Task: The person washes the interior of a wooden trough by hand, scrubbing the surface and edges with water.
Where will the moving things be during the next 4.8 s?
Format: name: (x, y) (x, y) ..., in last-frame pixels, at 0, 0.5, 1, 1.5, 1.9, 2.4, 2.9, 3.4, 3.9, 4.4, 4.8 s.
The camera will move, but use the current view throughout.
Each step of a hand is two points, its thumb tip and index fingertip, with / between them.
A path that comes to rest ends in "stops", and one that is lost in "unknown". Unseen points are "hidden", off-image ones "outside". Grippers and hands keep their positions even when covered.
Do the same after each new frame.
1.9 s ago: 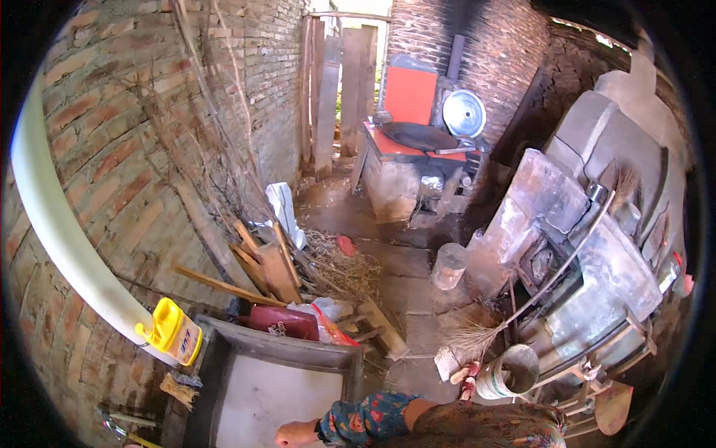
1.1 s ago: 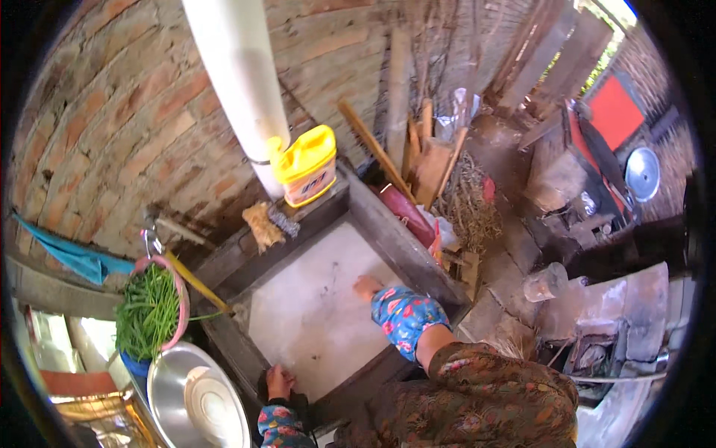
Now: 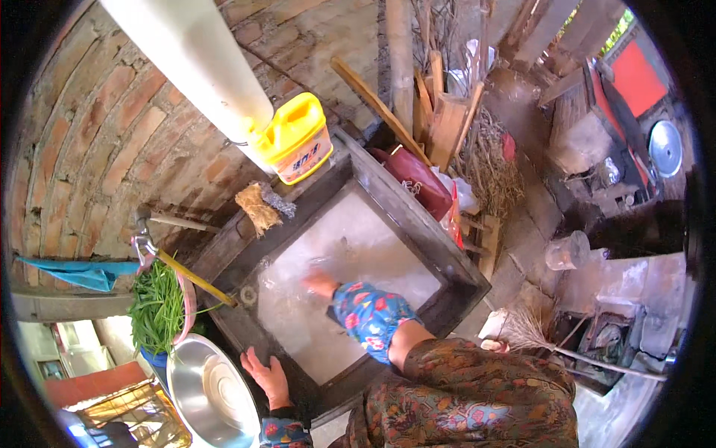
left hand: (272, 358)/(252, 345) (277, 372)/(257, 356) (285, 380)/(264, 360) (287, 379)/(271, 362) (290, 378)/(275, 364) (289, 378)/(277, 366) (294, 373)/(277, 357) (301, 405)/(284, 401) (289, 399)/(278, 401) stops
right hand: (308, 276)/(311, 274) (318, 264)/(320, 263) (326, 271)/(326, 274) (365, 227)/(365, 230) (380, 218)/(381, 219) (372, 231)/(375, 232) (379, 232)/(382, 229) (378, 248)/(379, 247) stops

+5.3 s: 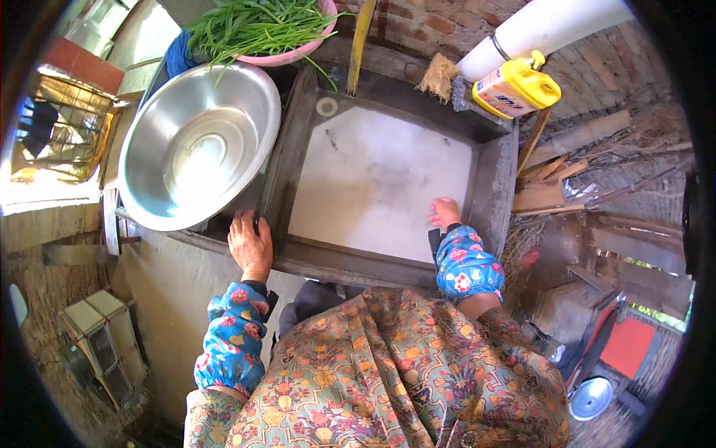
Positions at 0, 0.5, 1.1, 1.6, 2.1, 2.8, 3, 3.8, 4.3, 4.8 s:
right hand: (433, 197)/(433, 196) (433, 194)/(433, 192) (418, 184)/(418, 183) (422, 189)/(421, 188) (421, 189)/(422, 189) (421, 188)/(421, 192) (420, 188)/(420, 191) (421, 189)/(422, 188) (426, 192)/(426, 192) (436, 195)/(436, 194)

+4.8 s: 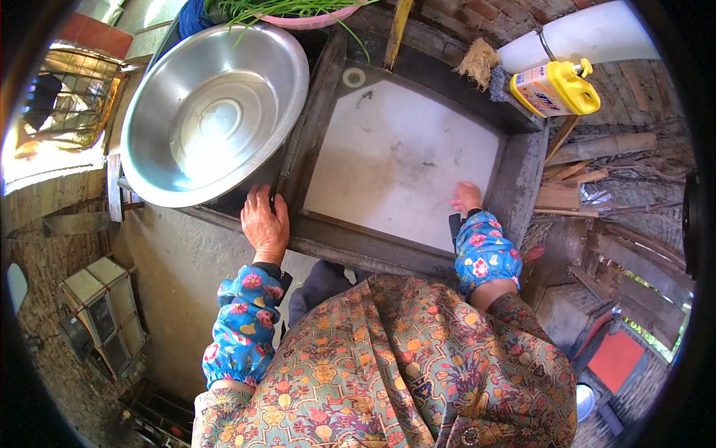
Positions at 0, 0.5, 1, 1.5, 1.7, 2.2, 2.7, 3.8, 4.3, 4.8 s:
left hand: (278, 195)/(267, 185) (278, 196)/(267, 185) (277, 195)/(267, 186) (277, 195)/(267, 186) (277, 196)/(268, 186) (277, 194)/(268, 184) (288, 187)/(279, 176) (277, 196)/(266, 186) (275, 196)/(265, 187) (287, 185)/(278, 174)
right hand: (457, 181)/(457, 180) (448, 174)/(447, 173) (439, 156)/(438, 156) (425, 153)/(426, 154) (420, 153)/(420, 155) (392, 142)/(388, 145) (383, 78)/(381, 79) (338, 175)/(329, 168) (342, 127)/(337, 118) (351, 130)/(347, 125)

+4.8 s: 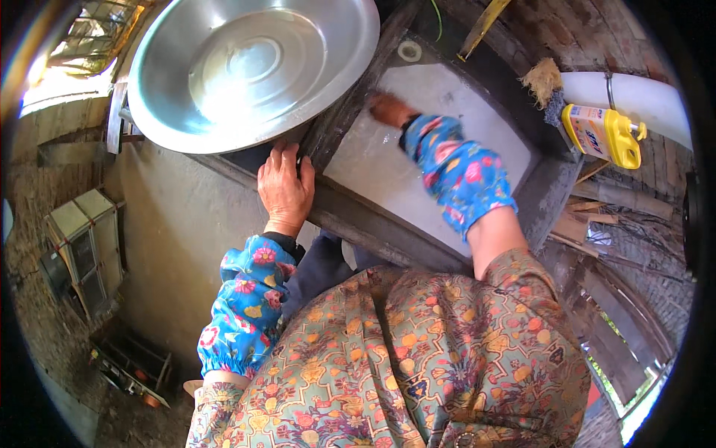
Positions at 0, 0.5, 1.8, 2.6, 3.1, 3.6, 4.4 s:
left hand: (308, 157)/(298, 142) (295, 166)/(286, 154) (308, 159)/(300, 144) (295, 166)/(285, 153) (292, 166)/(283, 154) (289, 170)/(279, 158) (299, 163)/(289, 150)
right hand: (377, 106)/(372, 100) (412, 204)/(404, 198) (474, 200)/(473, 197) (483, 175)/(480, 178) (434, 86)/(429, 79) (454, 137)/(458, 135) (473, 109)/(477, 106)

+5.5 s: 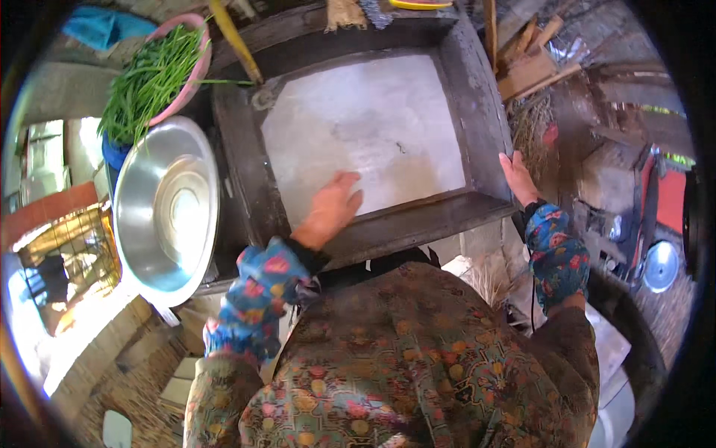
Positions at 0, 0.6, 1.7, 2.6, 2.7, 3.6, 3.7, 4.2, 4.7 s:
left hand: (350, 197)/(351, 179) (353, 161)/(362, 136) (303, 131)/(297, 110) (306, 121)/(295, 99) (341, 115)/(337, 94) (303, 112)/(288, 89) (301, 107)/(285, 89) (426, 132)/(432, 110) (336, 123)/(331, 103)

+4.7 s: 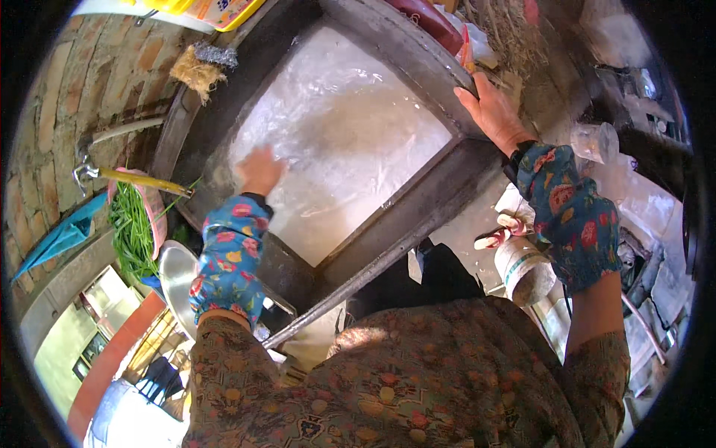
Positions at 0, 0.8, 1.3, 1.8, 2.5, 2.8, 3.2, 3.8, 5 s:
left hand: (284, 160)/(269, 143) (270, 197)/(268, 193) (338, 305)/(303, 290) (395, 320)/(379, 310) (354, 439)/(351, 433) outside outside outside/(295, 446) outside
right hand: (461, 88)/(473, 81) (447, 72)/(458, 62) (435, 62)/(432, 30) (365, 275)/(358, 264) (289, 399)/(287, 394) (275, 410)/(272, 405) (281, 410)/(278, 404) (262, 398)/(261, 392) (186, 433)/(183, 428)

